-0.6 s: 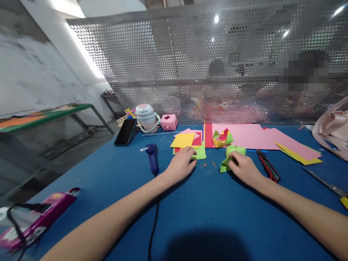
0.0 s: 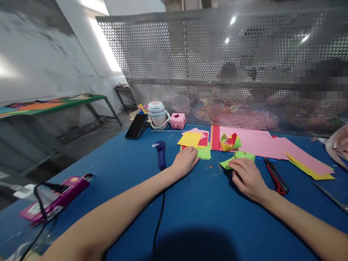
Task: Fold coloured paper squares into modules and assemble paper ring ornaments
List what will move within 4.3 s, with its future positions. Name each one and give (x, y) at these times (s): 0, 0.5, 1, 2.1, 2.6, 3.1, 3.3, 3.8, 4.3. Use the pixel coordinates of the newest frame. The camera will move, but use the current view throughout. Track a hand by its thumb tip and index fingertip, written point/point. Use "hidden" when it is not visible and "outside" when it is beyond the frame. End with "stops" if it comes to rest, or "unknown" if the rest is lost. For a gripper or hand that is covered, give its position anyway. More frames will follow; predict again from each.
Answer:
yellow paper square: (190, 139) (190, 139) (188, 139) (217, 210) (222, 183) (220, 199) stops
left hand: (199, 158)/(197, 157) (200, 157)/(197, 159) (201, 157)/(198, 160) (214, 178)/(220, 178) (212, 174)/(210, 173) (205, 181)/(211, 187) (204, 181)/(208, 188) (204, 183)/(208, 189) (204, 185)/(206, 189)
right hand: (234, 172)/(227, 167) (220, 156)/(215, 154) (195, 141)/(193, 136) (223, 188)/(221, 183) (227, 177)/(228, 168) (232, 196)/(222, 193) (232, 199)/(221, 197) (227, 202)/(218, 200) (228, 201)/(222, 203)

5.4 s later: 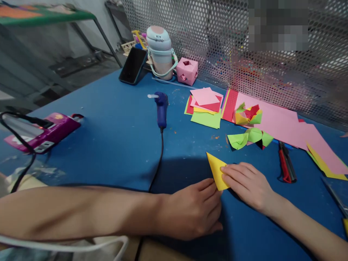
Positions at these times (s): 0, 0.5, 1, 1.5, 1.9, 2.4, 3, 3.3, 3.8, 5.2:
yellow paper square: (218, 170) (219, 171) (219, 171) (219, 170) (219, 170) (219, 170) (223, 172) (219, 171) (219, 175) (214, 159)
left hand: (224, 227)/(220, 206) (222, 227)/(218, 206) (221, 226)/(216, 207) (221, 224)/(215, 209) (221, 224)/(214, 209) (220, 220)/(216, 208) (225, 219)/(215, 207) (226, 222)/(216, 207) (227, 223)/(217, 208) (222, 183)/(234, 175)
right hand: (234, 185)/(222, 179) (234, 188)/(223, 184) (233, 190)/(224, 183) (231, 189)/(223, 181) (230, 189)/(222, 181) (230, 189)/(222, 182) (238, 189)/(233, 186) (234, 185)/(225, 176) (222, 169)/(205, 163) (231, 192)/(218, 177)

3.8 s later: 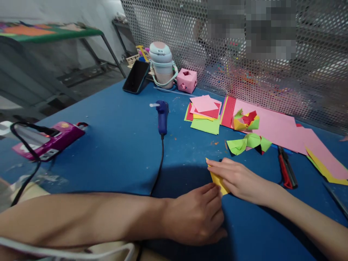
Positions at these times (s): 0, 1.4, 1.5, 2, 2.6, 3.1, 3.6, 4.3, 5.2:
yellow paper square: (219, 181) (213, 165) (212, 164) (223, 182) (232, 184) (237, 184) (233, 188) (236, 177) (230, 181)
left hand: (228, 232)/(218, 215) (223, 189)/(235, 181) (221, 186)/(230, 179) (214, 180)/(220, 172) (221, 168)/(219, 174) (226, 169)/(225, 172) (221, 166)/(220, 171) (217, 164)/(217, 167) (215, 161)/(216, 166)
right hand: (221, 174)/(205, 169) (232, 199)/(218, 183) (230, 197)/(219, 181) (233, 195)/(231, 183) (244, 180)/(240, 167) (246, 182)/(241, 162) (246, 180)/(240, 176) (243, 174)/(246, 157) (241, 191)/(235, 187)

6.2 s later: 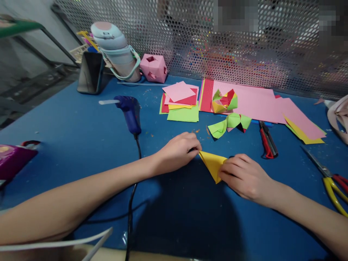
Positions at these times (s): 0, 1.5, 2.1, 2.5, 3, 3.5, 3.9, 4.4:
yellow paper square: (214, 165) (214, 164) (214, 165) (214, 165) (213, 166) (212, 165) (212, 166) (216, 171)
left hand: (198, 149)/(200, 154) (195, 147)/(198, 153) (195, 147)/(201, 152) (195, 147)/(199, 152) (196, 148)/(199, 152) (196, 148)/(200, 152) (196, 148)/(199, 152) (213, 180)/(211, 178)

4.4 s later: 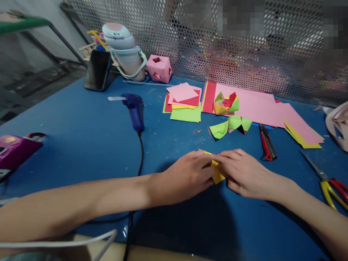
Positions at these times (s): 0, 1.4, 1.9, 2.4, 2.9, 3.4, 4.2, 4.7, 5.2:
yellow paper square: (216, 171) (223, 166) (220, 165) (219, 165) (219, 165) (218, 164) (220, 161) (210, 165) (216, 164)
left hand: (213, 179)/(211, 177) (218, 179)/(211, 181) (216, 181)/(214, 182) (216, 182)/(215, 182) (216, 181)/(213, 182) (213, 191)/(211, 186) (215, 206)/(217, 192) (216, 204)/(213, 192) (217, 204)/(215, 190)
right hand: (228, 177)/(219, 172) (242, 166)/(237, 166) (240, 164)/(241, 167) (238, 166)/(238, 170) (238, 168)/(237, 169) (239, 168)/(237, 169) (221, 215)/(209, 170) (218, 201)/(204, 162) (240, 203)/(224, 163)

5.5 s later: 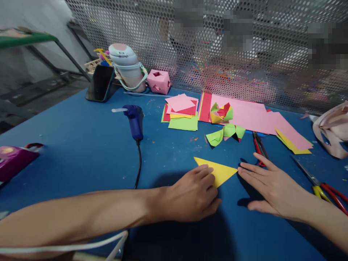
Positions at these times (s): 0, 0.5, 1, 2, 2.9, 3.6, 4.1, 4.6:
yellow paper square: (219, 172) (217, 173) (215, 174) (222, 175) (217, 182) (217, 181) (218, 163) (220, 177)
left hand: (221, 202)/(210, 196) (214, 187)/(217, 171) (200, 173)/(206, 162) (204, 163)/(209, 164) (208, 174)/(208, 177) (205, 166)/(206, 166) (205, 153)/(198, 137) (216, 176)/(215, 153)
right hand: (246, 204)/(237, 175) (225, 178)/(220, 166) (226, 182)/(228, 170) (231, 169)/(230, 146) (231, 179)/(221, 174) (232, 176)/(225, 173) (233, 164)/(231, 156) (227, 169)/(228, 167)

